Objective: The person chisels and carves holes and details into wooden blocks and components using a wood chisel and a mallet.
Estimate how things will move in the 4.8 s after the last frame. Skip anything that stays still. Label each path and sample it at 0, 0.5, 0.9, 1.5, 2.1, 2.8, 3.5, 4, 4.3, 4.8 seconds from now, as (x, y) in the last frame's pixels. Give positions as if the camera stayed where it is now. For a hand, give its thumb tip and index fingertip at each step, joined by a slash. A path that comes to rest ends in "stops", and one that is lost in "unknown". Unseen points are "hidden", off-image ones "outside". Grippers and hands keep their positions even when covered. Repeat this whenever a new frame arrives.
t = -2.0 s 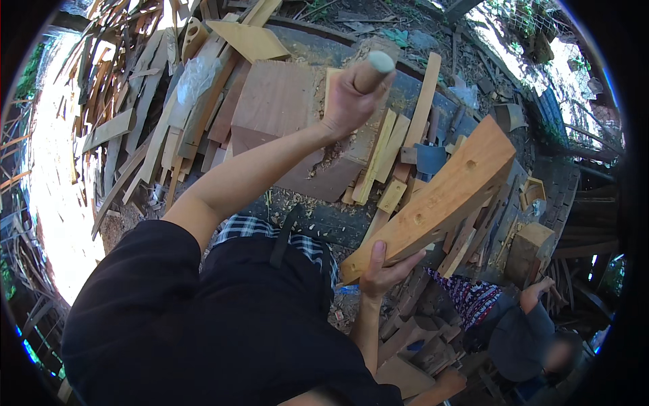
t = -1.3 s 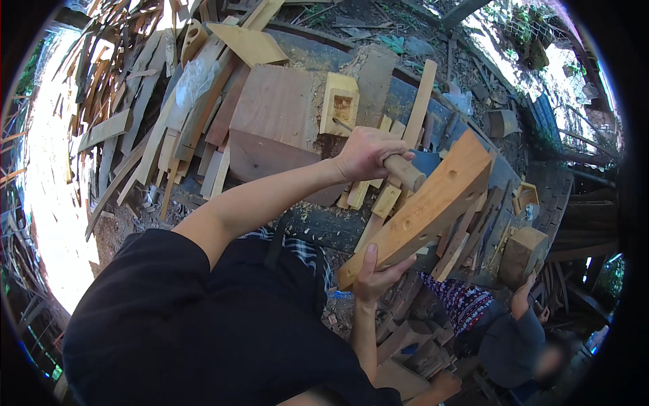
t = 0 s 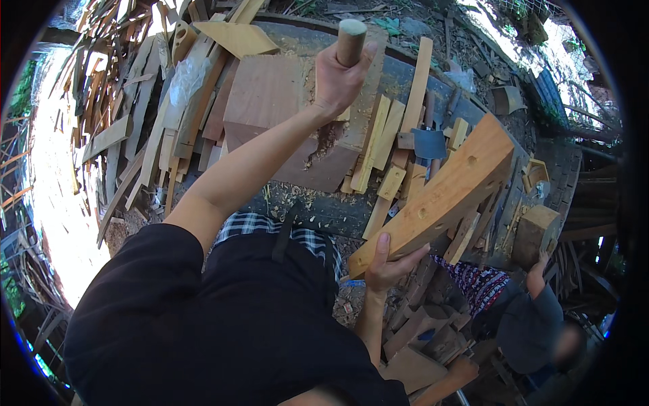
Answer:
wood chisel with round wooden handle: (345, 66) (381, 118) (379, 149) (338, 65) (367, 112) (376, 125) (342, 63) (377, 103) (380, 107) (368, 151)
curved wooden plank mallet with holes: (438, 201) (418, 176) (434, 208) (433, 206) (413, 161) (441, 206) (438, 192) (477, 195) (459, 183) (446, 205)
left hand: (375, 51)/(361, 66) (411, 123)/(396, 118) (391, 164)/(396, 156) (373, 55)/(357, 67) (398, 112)/(385, 109) (399, 128)/(392, 122) (369, 46)/(356, 65) (393, 93)/(385, 90) (404, 103)/(395, 97) (388, 163)/(383, 158)
right hand: (385, 234)/(421, 228) (371, 225)/(418, 214) (385, 235)/(418, 229) (390, 233)/(418, 226) (369, 219)/(411, 202) (387, 238)/(423, 232) (381, 232)/(418, 221) (389, 219)/(432, 204) (375, 223)/(416, 206) (385, 236)/(422, 230)

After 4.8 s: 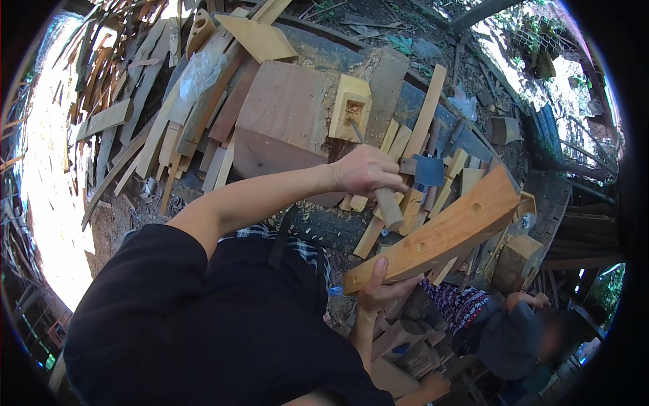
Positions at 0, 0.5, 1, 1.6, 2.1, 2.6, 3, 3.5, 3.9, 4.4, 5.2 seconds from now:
wood chisel with round wooden handle: (376, 178) (388, 152) (395, 152) (372, 177) (381, 155) (388, 148) (396, 166) (388, 163) (362, 72) (394, 149) (376, 182)
curved wooden plank mallet with holes: (441, 235) (443, 223) (484, 308) (436, 248) (446, 234) (484, 323) (439, 217) (428, 241) (437, 238) (486, 300) (428, 229)
left hand: (393, 191)/(390, 186) (421, 157)/(402, 153) (420, 155)/(408, 150) (384, 192)/(393, 191) (412, 158)/(393, 155) (418, 151)/(401, 149) (416, 173)/(414, 167) (409, 170)/(400, 164) (396, 58)/(382, 75) (410, 159)/(411, 149) (399, 190)/(388, 183)
right hand: (382, 258)/(416, 256) (382, 254)/(417, 251) (421, 266)/(459, 253) (394, 260)/(422, 261) (396, 257)/(431, 257) (459, 299)/(482, 272) (388, 264)/(424, 250) (392, 260)/(414, 255) (399, 258)/(420, 252) (420, 272)/(454, 250) (387, 258)/(414, 251)

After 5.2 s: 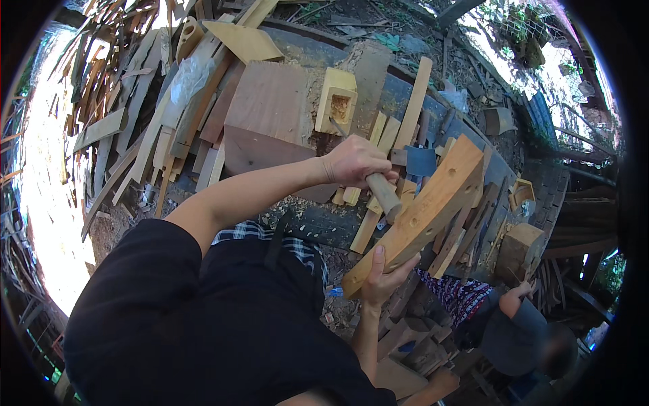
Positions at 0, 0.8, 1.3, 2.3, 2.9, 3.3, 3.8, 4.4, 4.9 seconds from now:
wood chisel with round wooden handle: (366, 171) (339, 65) (375, 134) (363, 141) (338, 72) (334, 73) (335, 87) (322, 83) (334, 62)
curved wooden plank mallet with holes: (422, 216) (415, 214) (488, 275) (415, 213) (413, 214) (413, 209) (474, 197) (355, 87) (372, 179)
left hand: (389, 178)/(378, 171) (365, 47)/(354, 67) (398, 140)/(392, 133) (393, 153)/(370, 149) (372, 64)/(355, 76) (367, 61)/(351, 74) (368, 82)/(357, 87) (350, 79)/(348, 76) (365, 57)/(354, 64)
right hand: (382, 248)/(410, 240) (373, 248)/(402, 240) (418, 258)/(461, 245) (372, 249)/(404, 240) (372, 248)/(402, 241) (369, 243)/(402, 237) (392, 229)/(432, 217) (374, 182)/(405, 141) (358, 209)/(385, 196)

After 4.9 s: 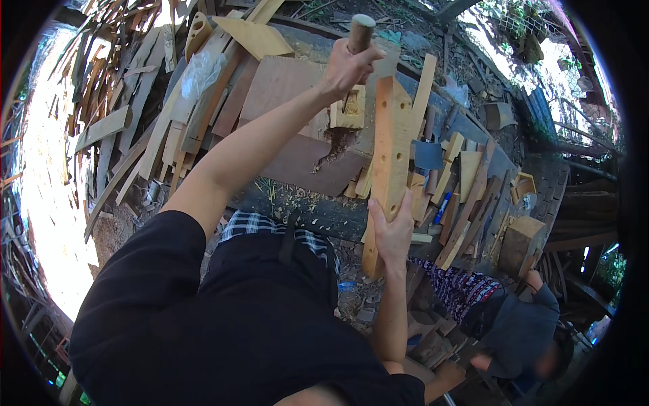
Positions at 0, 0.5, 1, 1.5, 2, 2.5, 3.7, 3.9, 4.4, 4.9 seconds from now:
wood chisel with round wooden handle: (353, 58) (328, 49) (344, 66) (340, 78) (335, 89) (375, 122) (324, 61) (348, 67) (403, 139) (397, 153)
curved wooden plank mallet with holes: (388, 171) (369, 176) (370, 175) (371, 173) (381, 168) (424, 167) (410, 177) (407, 176) (476, 249) (462, 261)
left hand: (383, 55)/(372, 61) (337, 21)/(335, 41) (370, 50)/(355, 66) (365, 59)/(356, 70) (358, 70)/(352, 80) (405, 111)/(389, 119) (337, 33)/(341, 46) (370, 50)/(367, 59) (433, 131)/(418, 130) (425, 157)/(409, 154)
right hand: (375, 200)/(400, 187) (357, 205)/(382, 194) (360, 204)/(383, 190) (360, 205)/(382, 192) (376, 202)/(393, 184) (397, 233)/(432, 207) (375, 213)/(398, 205) (375, 211)/(398, 204) (406, 242)/(431, 221) (389, 248)/(420, 239)

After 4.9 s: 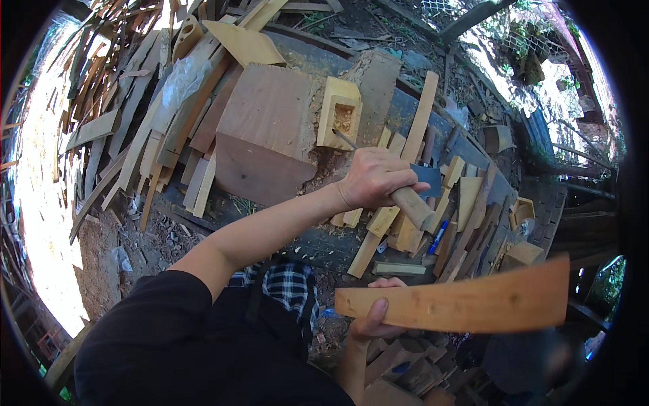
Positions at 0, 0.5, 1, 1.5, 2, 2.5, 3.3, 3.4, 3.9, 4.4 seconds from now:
wood chisel with round wooden handle: (388, 181) (387, 161) (394, 168) (398, 152) (307, 91) (296, 121) (324, 90) (328, 93) (347, 85) (375, 75)
curved wooden plank mallet with holes: (456, 304) (416, 239) (452, 298) (419, 247) (406, 232) (409, 233) (409, 239) (408, 241) (422, 242) (416, 233)
yellow wooden block with square mortise: (340, 114) (340, 114) (340, 114) (340, 114) (337, 115) (327, 147) (335, 131) (338, 130) (344, 128) (344, 128)
left hand: (421, 186)/(402, 183) (422, 166)/(406, 162) (424, 173)/(406, 167) (421, 161)/(413, 154) (320, 102)/(359, 104) (316, 145)/(319, 125) (331, 119)/(356, 124) (332, 114)/(355, 122) (384, 64)/(384, 52) (410, 43)/(400, 41)
right hand: (374, 290)/(410, 277) (358, 281)/(400, 271) (370, 287)/(404, 272) (375, 276)/(406, 269) (365, 268)/(395, 256) (369, 267)/(395, 257) (369, 270)/(395, 260) (368, 272)/(394, 263) (383, 271)/(410, 262) (375, 266)/(403, 255)

